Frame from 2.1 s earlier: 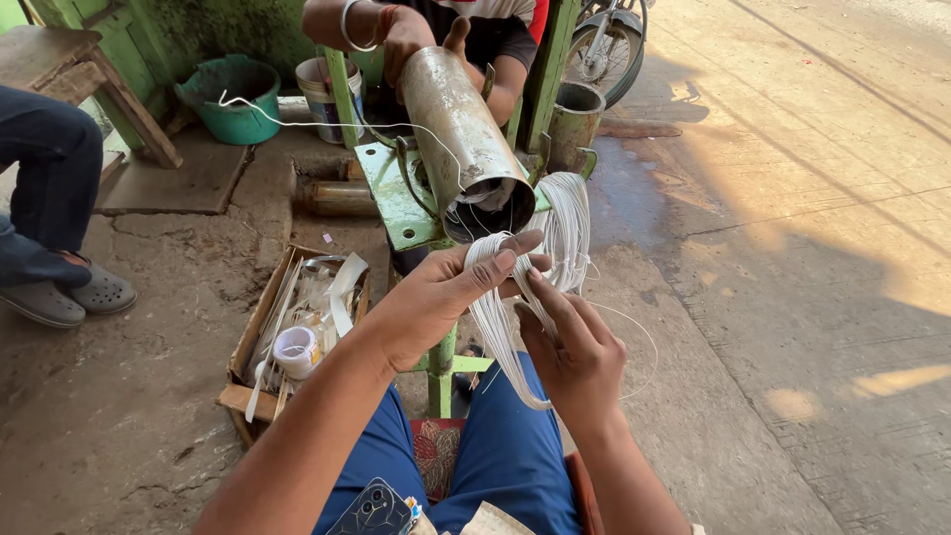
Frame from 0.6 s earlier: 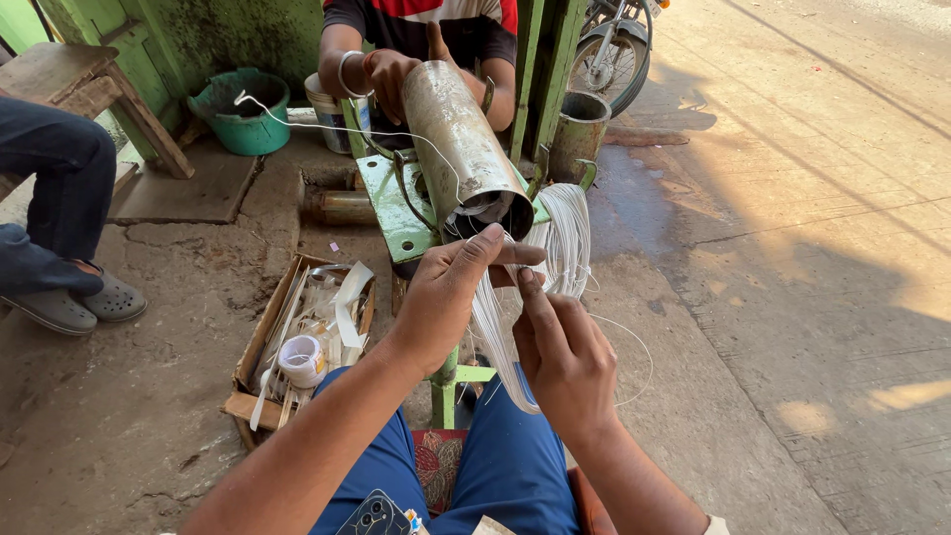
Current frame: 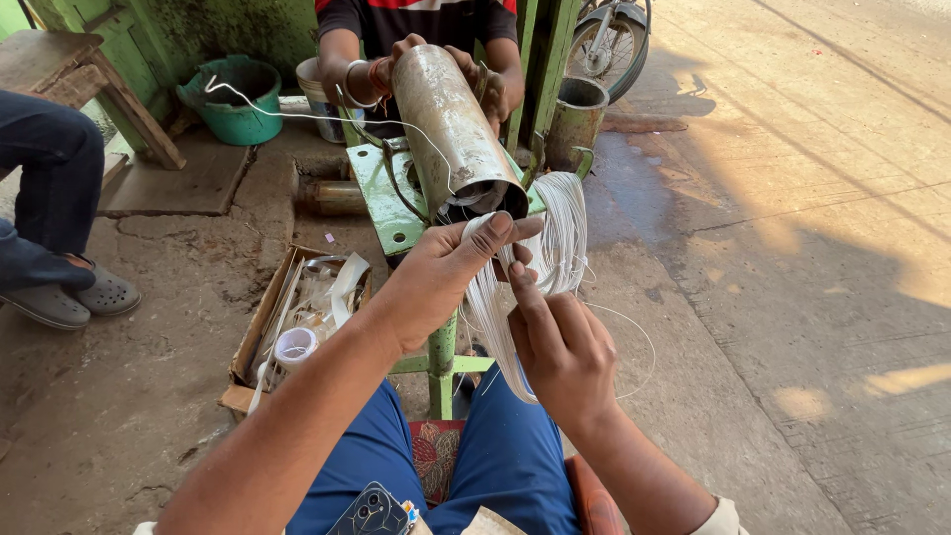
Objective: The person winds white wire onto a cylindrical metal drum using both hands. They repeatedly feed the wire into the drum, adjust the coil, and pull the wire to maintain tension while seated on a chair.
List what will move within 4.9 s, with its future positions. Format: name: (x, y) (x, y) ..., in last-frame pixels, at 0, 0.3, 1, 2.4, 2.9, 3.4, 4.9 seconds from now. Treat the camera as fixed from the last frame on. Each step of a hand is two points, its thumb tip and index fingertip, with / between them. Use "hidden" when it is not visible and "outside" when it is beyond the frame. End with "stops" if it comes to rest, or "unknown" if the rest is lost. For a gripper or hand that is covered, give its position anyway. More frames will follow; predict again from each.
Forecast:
small white wire coil: (495, 309) (495, 308) (501, 304) (469, 305) (478, 294) (471, 296) (500, 270)
left hand: (503, 222)/(540, 226) (498, 249)/(528, 229) (441, 301)/(455, 266) (416, 251)/(408, 204) (430, 249)/(423, 224) (425, 250)/(417, 235) (462, 244)/(457, 223)
right hand: (520, 305)/(518, 265) (522, 305)/(523, 256) (547, 283)/(541, 247) (469, 232)/(459, 197) (466, 213)/(487, 226) (457, 213)/(473, 219) (520, 219)/(520, 214)

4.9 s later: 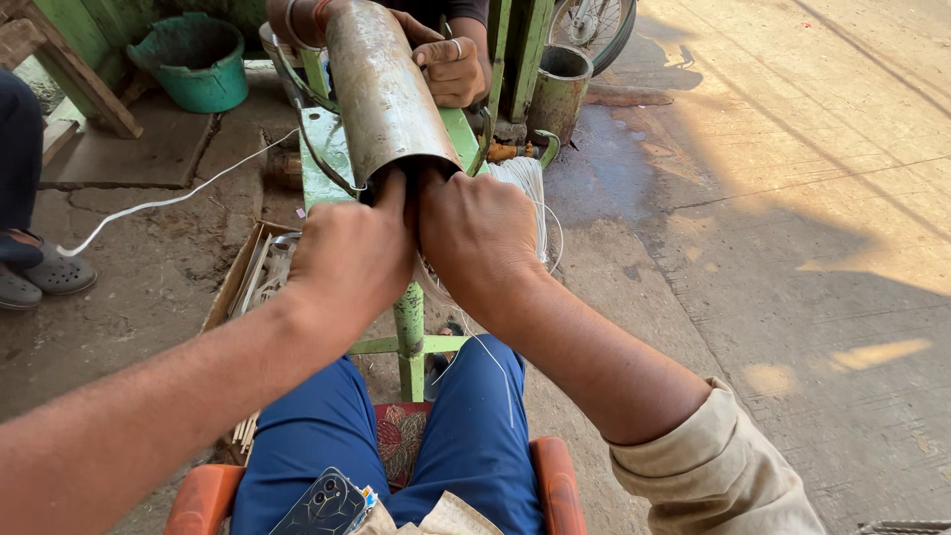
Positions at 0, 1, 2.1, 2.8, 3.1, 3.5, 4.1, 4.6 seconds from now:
small white wire coil: (425, 267) (407, 275) (381, 297) (375, 282) (373, 263) (371, 280) (405, 281) (395, 252)
left hand: (385, 239)/(381, 217) (360, 239)/(352, 238) (340, 273)/(335, 251) (342, 257)/(339, 249) (343, 237)/(341, 230) (330, 249)/(331, 215) (358, 258)/(355, 233) (355, 239)/(354, 226)
right hand: (444, 213)/(445, 208) (394, 221)/(402, 218) (382, 237)/(390, 232) (383, 243)/(395, 237) (380, 227)/(392, 225) (369, 249)/(349, 207) (405, 241)/(395, 191) (398, 213)/(418, 206)

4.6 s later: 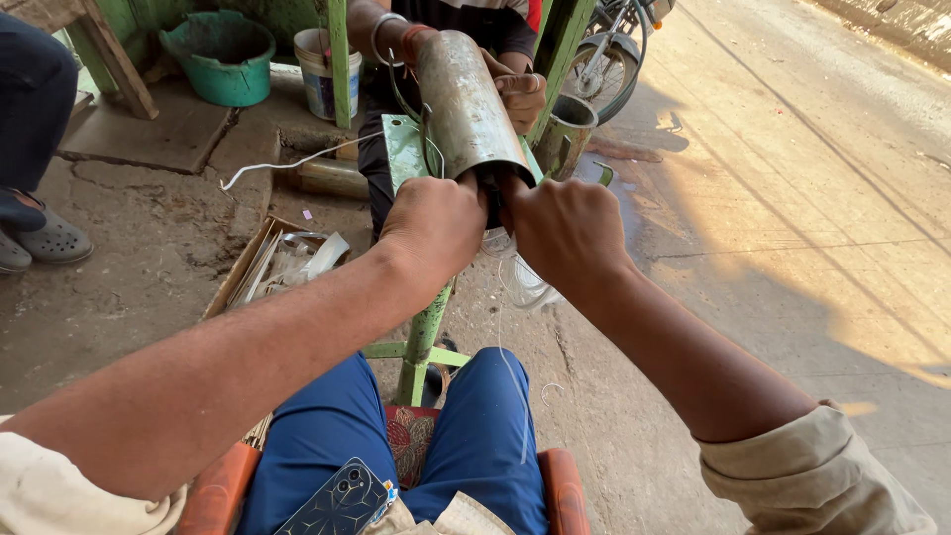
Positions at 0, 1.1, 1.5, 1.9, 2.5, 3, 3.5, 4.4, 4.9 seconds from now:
small white wire coil: (498, 238) (471, 242) (471, 232) (468, 227) (474, 224) (473, 225) (468, 225) (483, 237) (478, 245)
left hand: (460, 223)/(459, 212) (415, 193)/(419, 109) (425, 197)/(416, 113) (434, 194)/(419, 110) (443, 198)/(417, 107) (430, 202)/(412, 112) stops
right hand: (515, 203)/(529, 200) (484, 205)/(494, 188) (494, 254)/(496, 209) (484, 232)/(496, 201) (480, 227)/(490, 199) (478, 222)/(493, 188) (486, 220)/(497, 203) (508, 221)/(480, 171) (490, 213)/(499, 184)

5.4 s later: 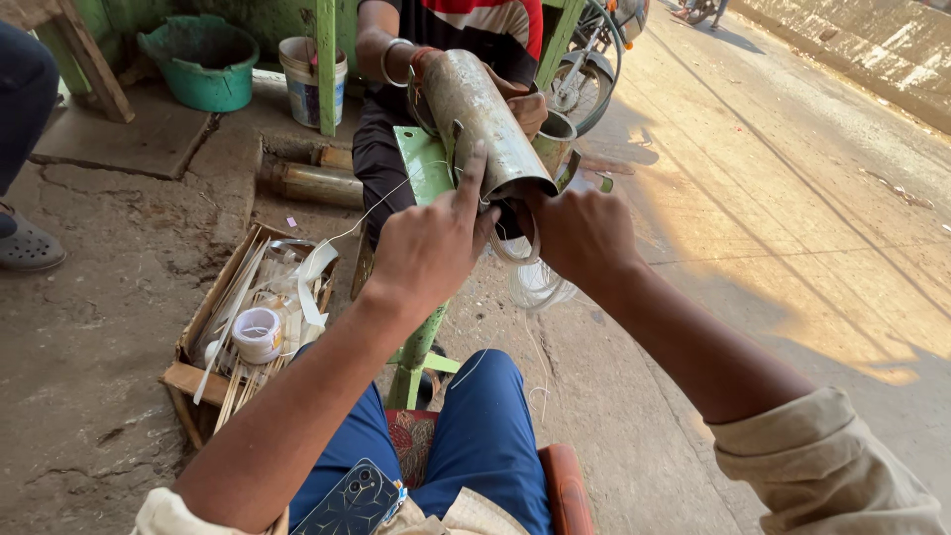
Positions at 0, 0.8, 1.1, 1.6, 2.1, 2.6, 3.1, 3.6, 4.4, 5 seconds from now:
small white wire coil: (516, 238) (535, 240) (545, 235) (526, 237) (508, 227) (527, 230) (521, 207) hidden hidden hidden
left hand: (479, 220)/(468, 152) (501, 242)/(494, 229) (502, 233)/(494, 234) (478, 239)/(480, 219) (470, 239)/(467, 221) (492, 241)/(490, 220) (484, 217)/(486, 202) (499, 230)/(494, 226) (495, 244)/(474, 227) (480, 231)/(475, 222)
right hand: (518, 211)/(522, 191) (561, 213)/(567, 206) (562, 210)/(565, 196) (550, 211)/(547, 203) (538, 210)/(550, 221) (542, 228)/(525, 186) (551, 195)/(537, 176) (549, 229)/(529, 202) (537, 203)/(531, 193) (534, 208)/(533, 205)

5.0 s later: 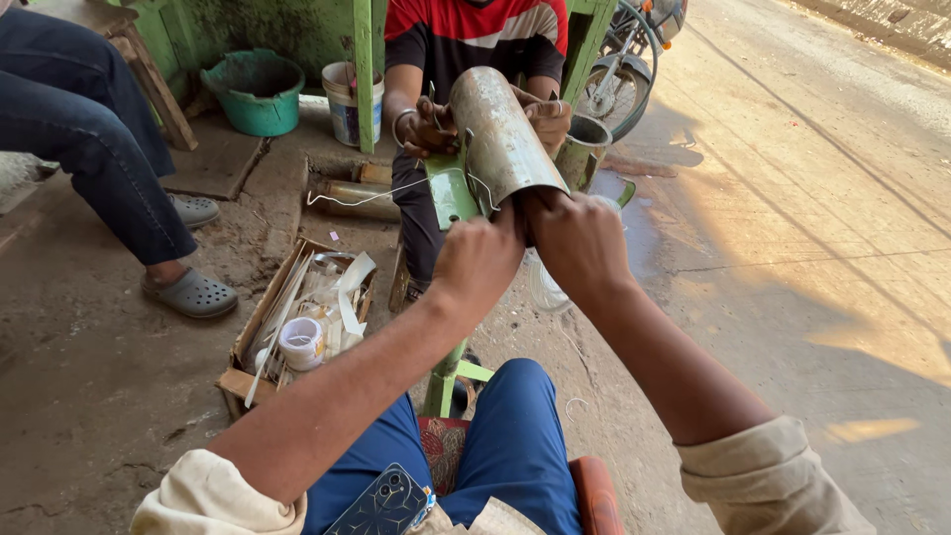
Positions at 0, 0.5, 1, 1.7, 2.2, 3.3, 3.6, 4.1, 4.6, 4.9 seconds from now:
cylindrical metal drum: (505, 141) (505, 141) (507, 153) (491, 144) (529, 148) (519, 141) (520, 140) (524, 148) (522, 147) (516, 147)
green swivel cradle with hooks: (462, 187) (462, 187) (472, 195) (500, 203) (524, 208) (482, 172) stops
left hand: (492, 244)/(486, 236) (522, 251)/(521, 246) (526, 243)/(517, 219) (360, 160)/(397, 117) (529, 207)/(543, 173) (503, 206)/(511, 178) (502, 220)/(503, 188) (511, 210)/(518, 202) (510, 215)/(503, 214) (490, 219)/(500, 205)
right hand: (543, 220)/(543, 217) (617, 378)/(626, 365) (604, 435)/(609, 427) (623, 391)/(627, 383) (576, 287)/(590, 266) (524, 250)/(526, 229) (523, 246)/(536, 212) (537, 246)/(544, 236) (563, 236)/(543, 191) (547, 241)/(534, 201)

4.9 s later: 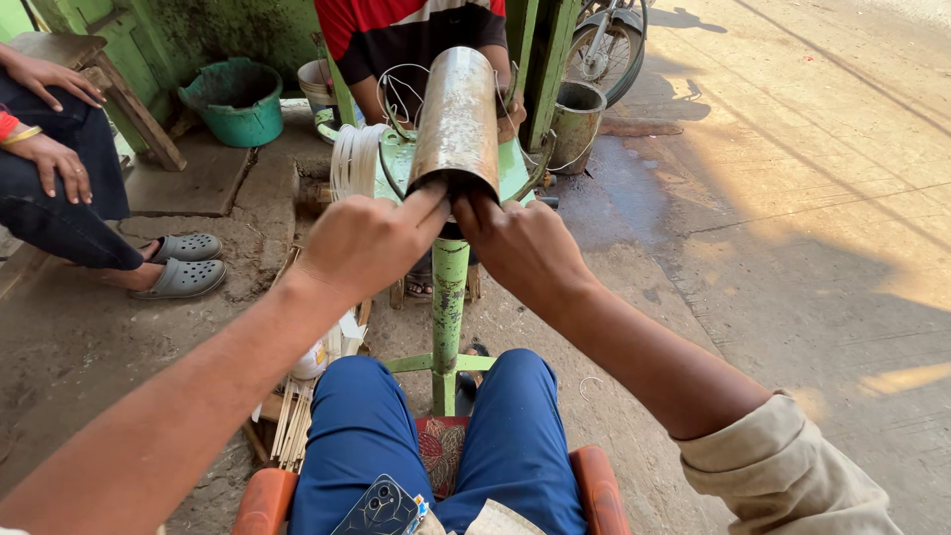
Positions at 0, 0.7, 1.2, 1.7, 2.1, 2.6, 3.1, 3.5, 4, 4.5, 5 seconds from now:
cylindrical metal drum: (456, 131) (462, 132) (452, 132) (453, 125) (455, 122) (452, 126) (409, 143) (426, 159) (439, 142) (453, 151) (453, 151)
green swivel cradle with hooks: (412, 168) (412, 168) (412, 168) (412, 168) (412, 168) (424, 190) (467, 203) (399, 189) (408, 190) stops
left hand: (418, 216)/(428, 200) (429, 217)/(432, 202) (427, 257)/(428, 194) (426, 237)/(435, 190) (426, 227)/(426, 194) (314, 139)/(301, 115) (548, 436)/(563, 372) (376, 235)/(323, 172) (426, 261)/(402, 186) (427, 258)/(409, 213) (450, 276)/(458, 239)
right hand: (490, 232)/(468, 190) (483, 242)/(489, 216) (469, 224)/(466, 197) (465, 215)/(472, 209) (461, 218)/(478, 182) (515, 314)/(535, 275) (529, 286)/(560, 241) (424, 330)/(419, 302) (456, 262)/(454, 244) (475, 278)/(458, 247) (479, 262)/(484, 204)

